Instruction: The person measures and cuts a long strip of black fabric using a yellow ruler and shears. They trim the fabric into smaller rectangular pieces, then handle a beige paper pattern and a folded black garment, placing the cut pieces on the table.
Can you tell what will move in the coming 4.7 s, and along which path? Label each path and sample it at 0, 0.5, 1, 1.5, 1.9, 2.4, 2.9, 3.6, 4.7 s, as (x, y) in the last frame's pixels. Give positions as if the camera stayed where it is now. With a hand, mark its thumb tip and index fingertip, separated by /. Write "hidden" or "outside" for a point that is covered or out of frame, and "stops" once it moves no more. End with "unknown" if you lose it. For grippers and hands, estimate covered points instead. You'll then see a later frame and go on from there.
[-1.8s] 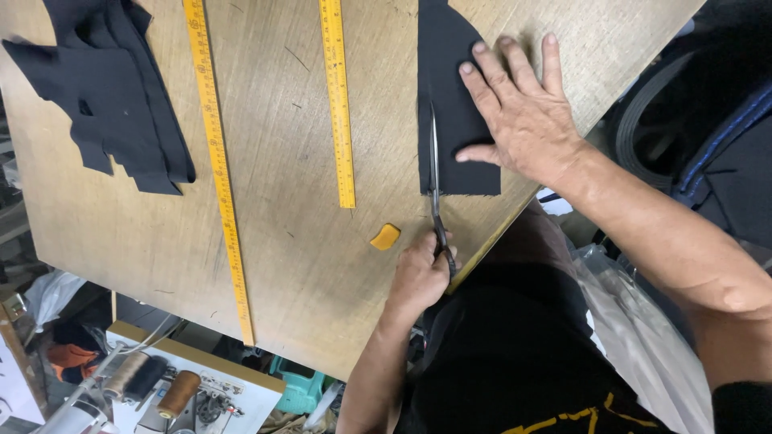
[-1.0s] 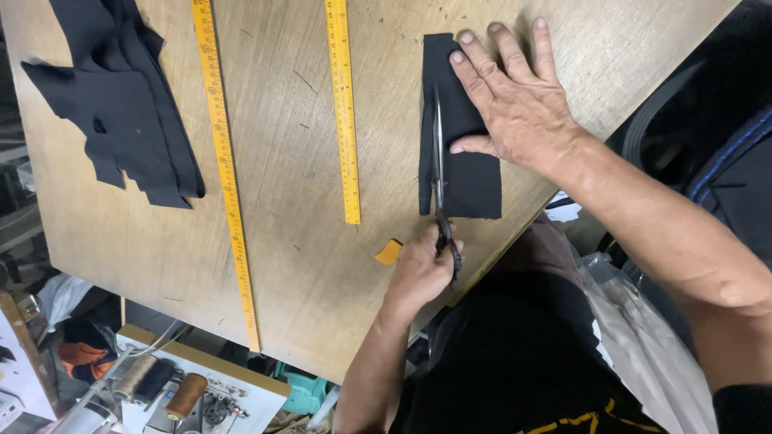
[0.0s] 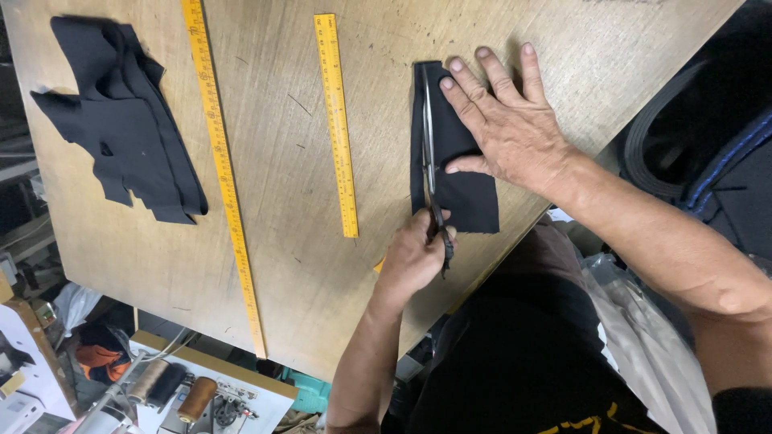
metal tailor's shears with black handles: (429, 171) (414, 174) (414, 264) (441, 244) (487, 216) (492, 212) (485, 210) (478, 216) (462, 224)
black fabric piece with a curved end: (457, 145) (462, 145) (497, 108) (528, 57) (530, 55) (534, 57) (533, 57) (516, 51) (485, 64)
thin black fabric strip: hidden (399, 137) (376, 186) stops
left hand: (448, 229)/(452, 216) (439, 231)/(447, 221) (437, 318)/(437, 313) (463, 292)/(443, 289) (531, 268)/(529, 254) (533, 263)/(533, 249) (523, 260)/(528, 254) (513, 269)/(516, 259) (480, 280)/(488, 273)
right hand: (448, 176)/(443, 79) (453, 168)/(448, 83) (552, 140)/(480, 132) (476, 157)/(464, 103) (479, 150)/(467, 105) (478, 173)/(461, 126) (478, 172)/(459, 129) (491, 167)/(460, 127) (513, 167)/(467, 142)

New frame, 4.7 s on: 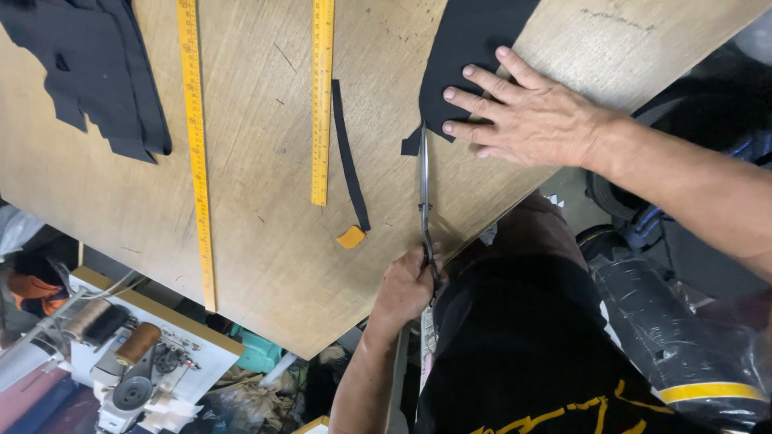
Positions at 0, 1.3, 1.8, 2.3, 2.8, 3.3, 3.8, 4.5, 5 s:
metal tailor's shears with black handles: (425, 206) (418, 192) (413, 192) (416, 176) (415, 168) (420, 159) (426, 137) (432, 103) (438, 81)
black fabric piece with a curved end: (473, 51) (458, 49) (460, 48) (466, 35) (470, 20) (472, 16) (475, 7) (475, 12) (477, 14)
left hand: (432, 262)/(441, 256) (425, 252)/(424, 247) (414, 249)/(422, 242) (418, 237)/(421, 227) (416, 229)/(413, 230) (416, 222)/(426, 211) (422, 199)/(434, 191) (436, 174)/(439, 167) (439, 152)/(449, 142)
right hand: (481, 159)/(442, 126) (456, 135)/(467, 39) (465, 114)/(504, 1) (471, 104)/outside (472, 104)/outside (474, 80)/outside (481, 76)/outside (478, 79)/outside (476, 84)/outside

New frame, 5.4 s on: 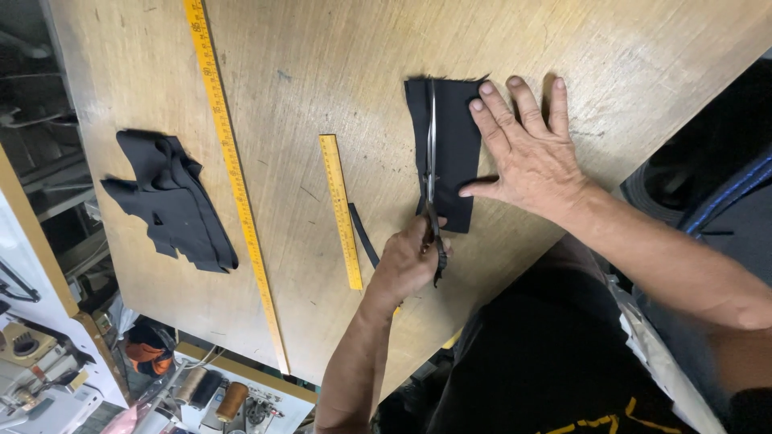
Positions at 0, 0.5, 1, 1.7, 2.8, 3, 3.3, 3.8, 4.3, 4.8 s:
metal tailor's shears with black handles: (431, 178) (423, 172) (405, 253) (433, 243) (453, 223) (454, 218) (430, 214) (414, 228) (419, 235) (419, 235)
black fabric piece with a curved end: (454, 151) (456, 151) (463, 117) (534, 127) (539, 129) (539, 130) (539, 127) (531, 131) (520, 131) (232, 222)
tapered black fabric strip: hidden (408, 132) (367, 169) stops
left hand: (440, 240)/(447, 221) (431, 235)/(446, 221) (424, 311)/(426, 305) (444, 295)/(438, 294) (471, 285)/(479, 275) (476, 279)/(478, 280) (451, 267)/(460, 252) (450, 271)/(434, 269) (428, 160)/(427, 158) (230, 272)/(231, 271)
right hand: (461, 200)/(474, 99) (462, 195)/(474, 97) (453, 202)/(455, 164) (476, 176)/(475, 132) (481, 180)/(478, 138) (481, 179)/(479, 137) (483, 181)/(479, 137) (732, 107)/(711, 83) (596, 126)/(591, 112) (238, 185)/(218, 170)

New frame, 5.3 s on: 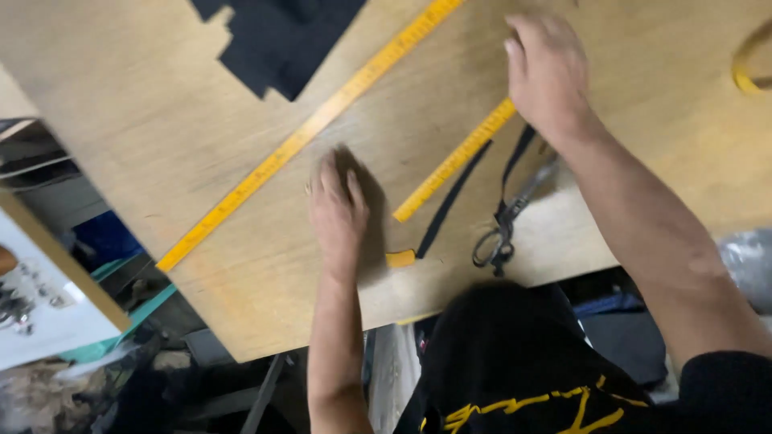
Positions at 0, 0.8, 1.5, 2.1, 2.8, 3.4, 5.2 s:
metal tailor's shears with black handles: (507, 217) (507, 217) (559, 195) (582, 189) (660, 177) outside outside
thin black fabric strip: (451, 198) (455, 174) (335, 315) (346, 300) hidden hidden hidden
tapered black fabric strip: (521, 147) (444, 184) (394, 257) (363, 301) hidden hidden hidden
short yellow ruler: (464, 152) (464, 152) (464, 152) (464, 152) (464, 152) (605, 117) outside
left hand: (350, 174)/(331, 152) (468, 238)/(467, 212) (373, 351)/(355, 327) (336, 333)/(315, 318) (394, 247)/(390, 240) (598, 204)/(569, 196) (651, 181)/(633, 142)
right hand: (513, 42)/(513, 20) (442, 279)/(445, 252) (558, 229)/(560, 218) (575, 191)/(587, 193) (640, 202)/(664, 192) outside unknown

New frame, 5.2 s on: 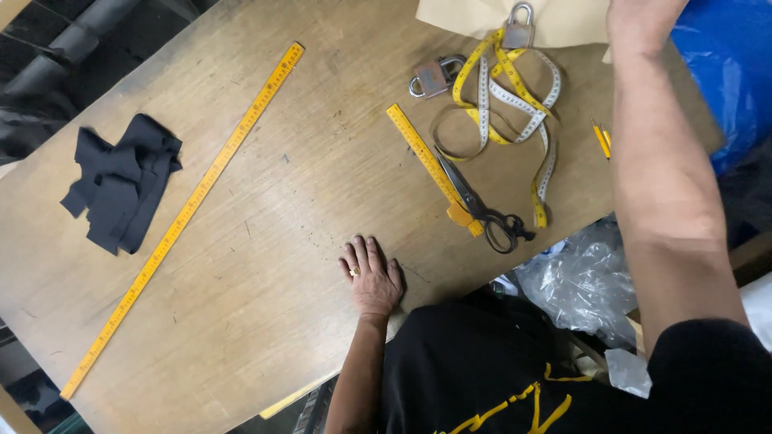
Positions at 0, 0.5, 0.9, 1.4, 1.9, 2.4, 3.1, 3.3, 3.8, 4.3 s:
beige paper pattern: hidden hidden (365, 232) (305, 270) (314, 256) (319, 254) (306, 259) (291, 277) (259, 300) (247, 317)
left hand: (395, 261)/(369, 237) (389, 264)/(365, 239) (262, 301)/(280, 273) (236, 317)/(229, 310) (308, 340)/(286, 317) (368, 305)/(343, 277) (379, 300)/(341, 265) (361, 291)/(341, 272) (147, 412)/(139, 409) outside

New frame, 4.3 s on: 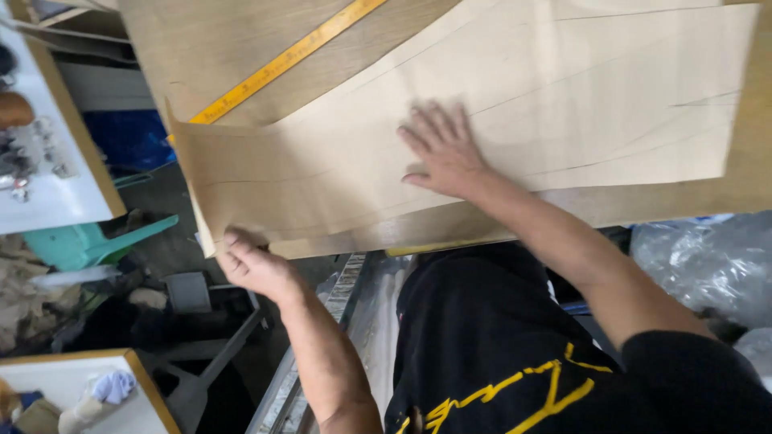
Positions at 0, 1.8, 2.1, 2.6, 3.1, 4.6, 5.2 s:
beige paper pattern: (470, 127) (502, 122) (498, 132) (435, 134) (541, 93) (551, 83) (532, 93)
left hand: (230, 234)/(245, 238) (284, 180)/(261, 179) (268, 184)/(226, 185) (185, 185)/(170, 174) (607, 133)/(601, 108) (434, 116)/(406, 85) (424, 190)/(407, 157)
right hand: (408, 178)/(405, 128) (564, 40)/(570, 12) (501, 178)/(521, 120) (428, 186)/(436, 129) (700, 84)/(612, 87) (603, 72)/(631, 20) (392, 101)/(384, 67)

